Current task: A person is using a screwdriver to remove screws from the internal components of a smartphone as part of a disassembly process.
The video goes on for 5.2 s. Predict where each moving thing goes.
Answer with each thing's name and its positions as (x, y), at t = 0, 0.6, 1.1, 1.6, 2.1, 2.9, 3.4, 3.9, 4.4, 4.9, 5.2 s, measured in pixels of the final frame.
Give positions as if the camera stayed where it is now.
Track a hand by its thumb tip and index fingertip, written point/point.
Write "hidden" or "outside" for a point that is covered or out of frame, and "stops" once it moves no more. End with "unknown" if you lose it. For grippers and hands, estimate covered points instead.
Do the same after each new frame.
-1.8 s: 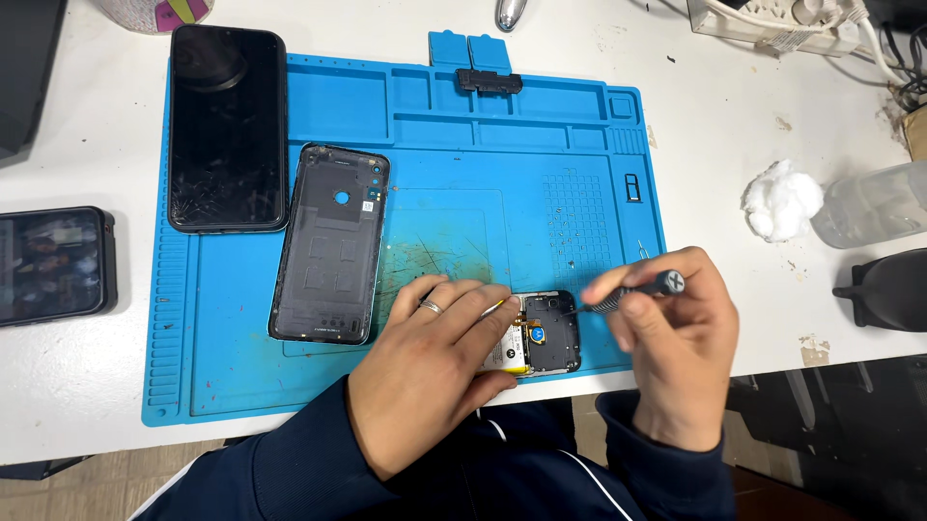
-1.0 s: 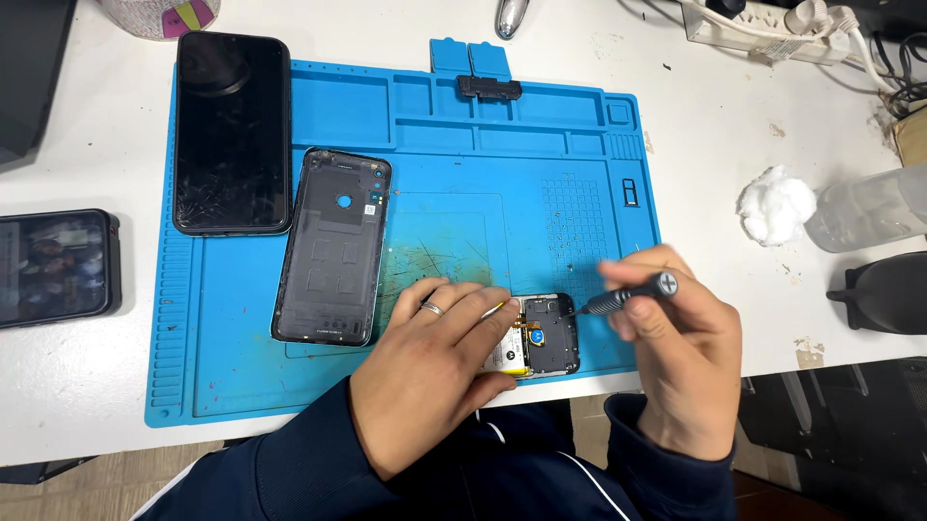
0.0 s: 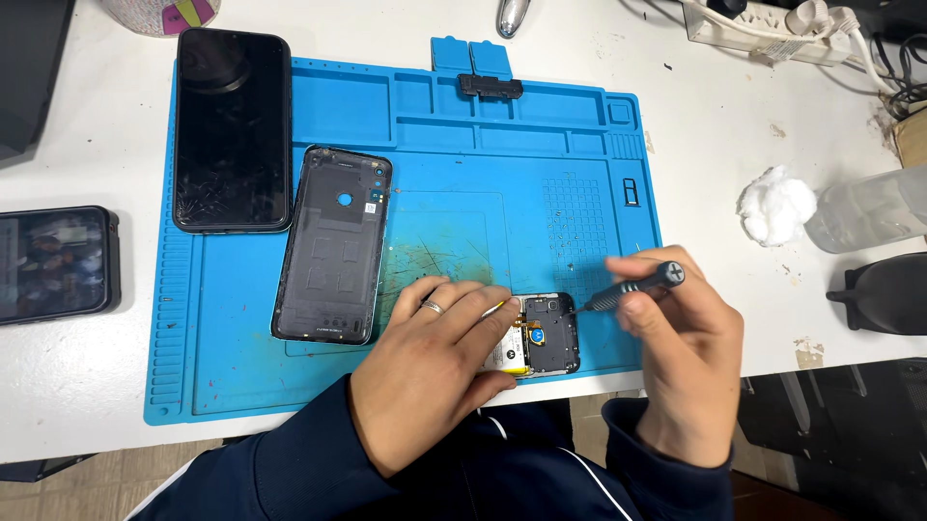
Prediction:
dark metal precision screwdriver: (630, 289) (623, 288) (654, 302) (644, 303) (644, 316) (640, 315) (642, 311) (646, 307) (646, 302) (646, 305) (657, 324)
right hand: (625, 293)/(614, 268) (609, 292)/(609, 294) (652, 299)/(653, 295) (638, 304)/(634, 296) (637, 312)/(620, 301) (625, 313)/(649, 306) (647, 310)/(659, 297) (628, 315)/(649, 301) (639, 307)/(636, 266) (631, 316)/(635, 281) (649, 324)/(645, 312)

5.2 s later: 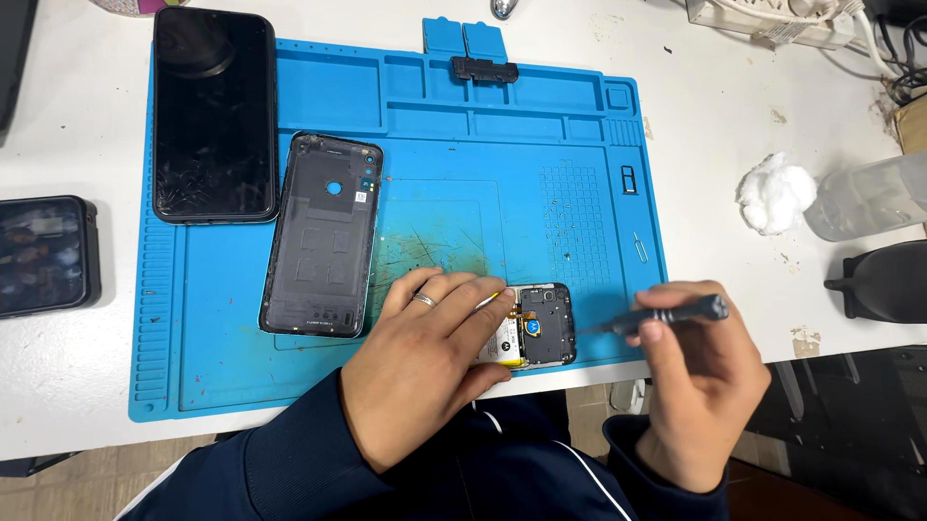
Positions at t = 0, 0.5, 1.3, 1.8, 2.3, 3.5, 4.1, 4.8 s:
dark metal precision screwdriver: (656, 317) (644, 323) (641, 340) (638, 337) (642, 332) (641, 331) (642, 320) (736, 301)
left hand: (506, 370)/(510, 299) (506, 368)/(512, 297) (504, 369)/(511, 299) (507, 370)/(511, 297) (503, 371)/(510, 300) (504, 372)/(509, 299) (506, 370)/(510, 300) (564, 347)/(555, 358)
right hand: (648, 317)/(644, 305) (636, 320)/(630, 315) (628, 339)/(621, 330) (626, 339)/(628, 329) (643, 330)/(636, 333) (615, 331)/(619, 329) (631, 332)/(624, 304) (718, 302)/(733, 287)

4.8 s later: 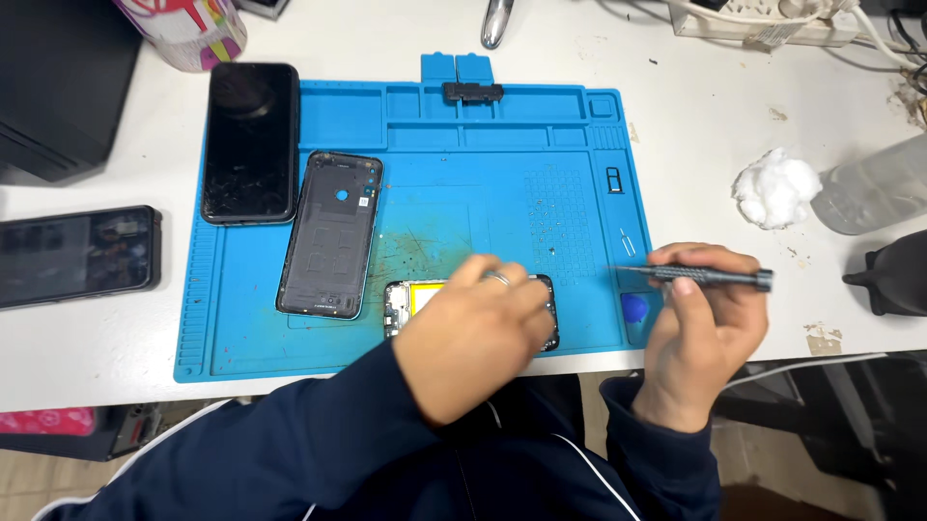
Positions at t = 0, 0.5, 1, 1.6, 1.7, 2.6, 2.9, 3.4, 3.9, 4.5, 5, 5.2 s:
dark metal precision screwdriver: (692, 275) (713, 283) (711, 282) (713, 281) (712, 282) (702, 279) (700, 280) (708, 281) (711, 282) (708, 279) (644, 316) (632, 315)
left hand: (534, 325)/(527, 336) (581, 334)/(544, 346) (571, 314)/(549, 326) (542, 290)/(533, 308) (543, 293)/(529, 318) (576, 319)/(557, 332) (566, 302)/(552, 315) (525, 221)/(527, 224) (507, 189)/(512, 201) (519, 192)/(522, 200) (456, 332)/(459, 317) (450, 332)/(452, 323)
right hand: (675, 277)/(690, 263) (698, 287)/(696, 270) (698, 287)/(701, 268) (703, 286)/(703, 268) (702, 287)/(702, 269) (693, 281)/(697, 265) (693, 281)/(697, 265) (696, 287)/(701, 265) (699, 287)/(705, 267) (696, 280)/(702, 263) (641, 327)/(616, 304) (624, 324)/(609, 308)

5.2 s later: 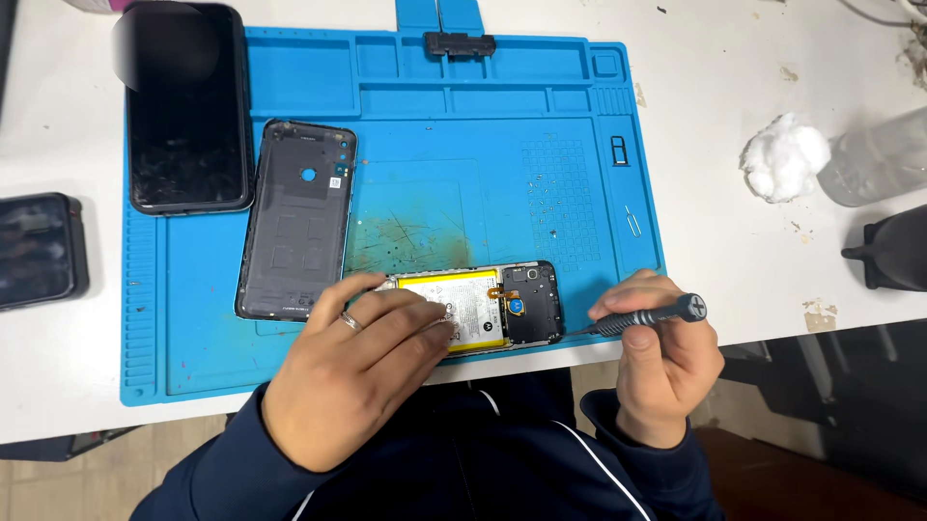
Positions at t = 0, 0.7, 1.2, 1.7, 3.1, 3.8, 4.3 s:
dark metal precision screwdriver: (645, 318) (619, 320) (616, 333) (619, 329) (625, 317) (619, 321) (622, 314)
right hand: (638, 331)/(616, 308) (625, 329)/(602, 283) (632, 336)/(593, 316) (609, 340)/(594, 320) (610, 319)/(631, 273) (611, 327)/(599, 307) (625, 323)/(603, 298)

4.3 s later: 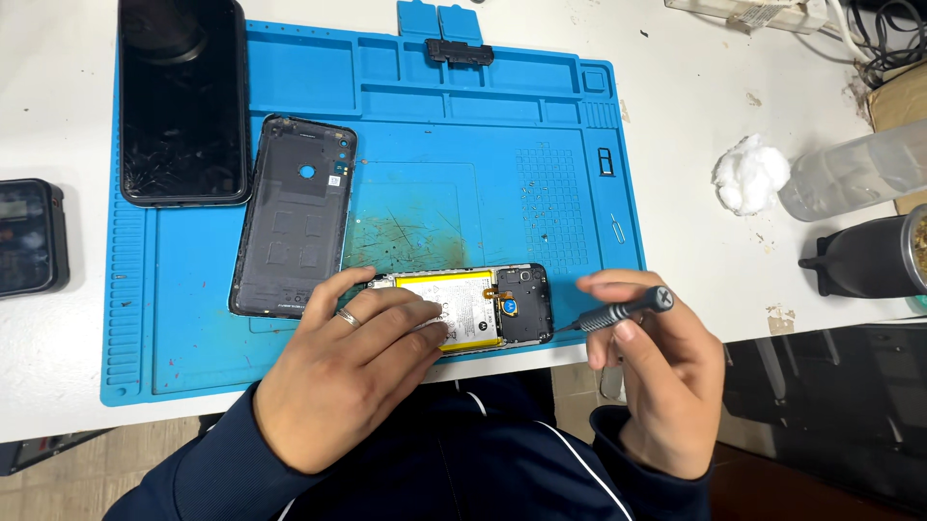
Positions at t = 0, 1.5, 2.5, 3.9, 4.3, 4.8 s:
dark metal precision screwdriver: (617, 313) (640, 316) (645, 318) (580, 420) stops
left hand: (438, 347)/(438, 332) (544, 364)/(554, 342) (539, 360)/(559, 342) (541, 363)/(549, 347) stops
right hand: (621, 321)/(598, 297) (626, 313)/(622, 306) (634, 315)/(626, 311) (555, 419)/(574, 405) stops

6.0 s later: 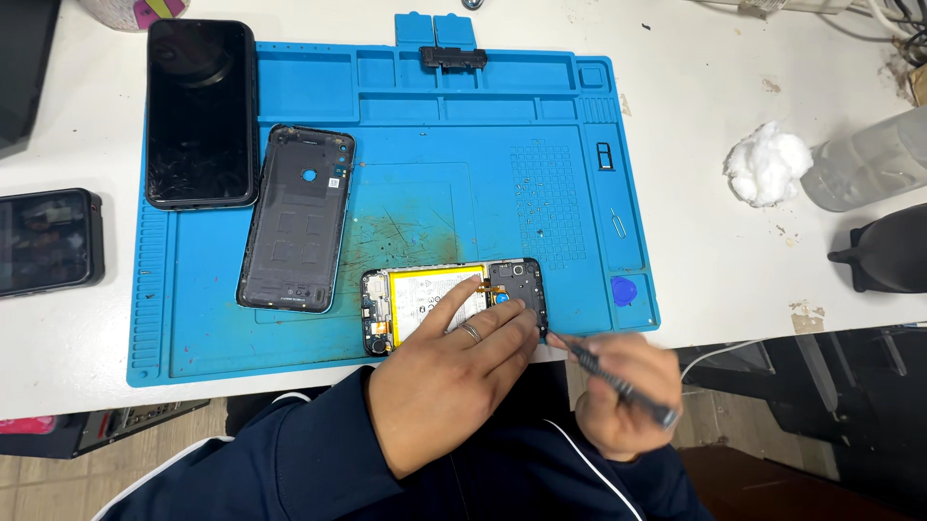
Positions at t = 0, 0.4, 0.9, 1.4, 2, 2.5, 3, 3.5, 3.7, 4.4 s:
dark metal precision screwdriver: (614, 381) (623, 320) (623, 311) (628, 310) (614, 287) (621, 292) (605, 272) (601, 270) (604, 301) (605, 310)
right hand: (602, 382)/(602, 359) (617, 317)/(610, 308) (609, 308)/(605, 304) (626, 305)/(614, 301) (602, 283)/(594, 287) (614, 286)/(604, 287) (590, 272)/(583, 276) (594, 264)/(581, 271) (592, 306)/(569, 289) (596, 308)/(603, 305)

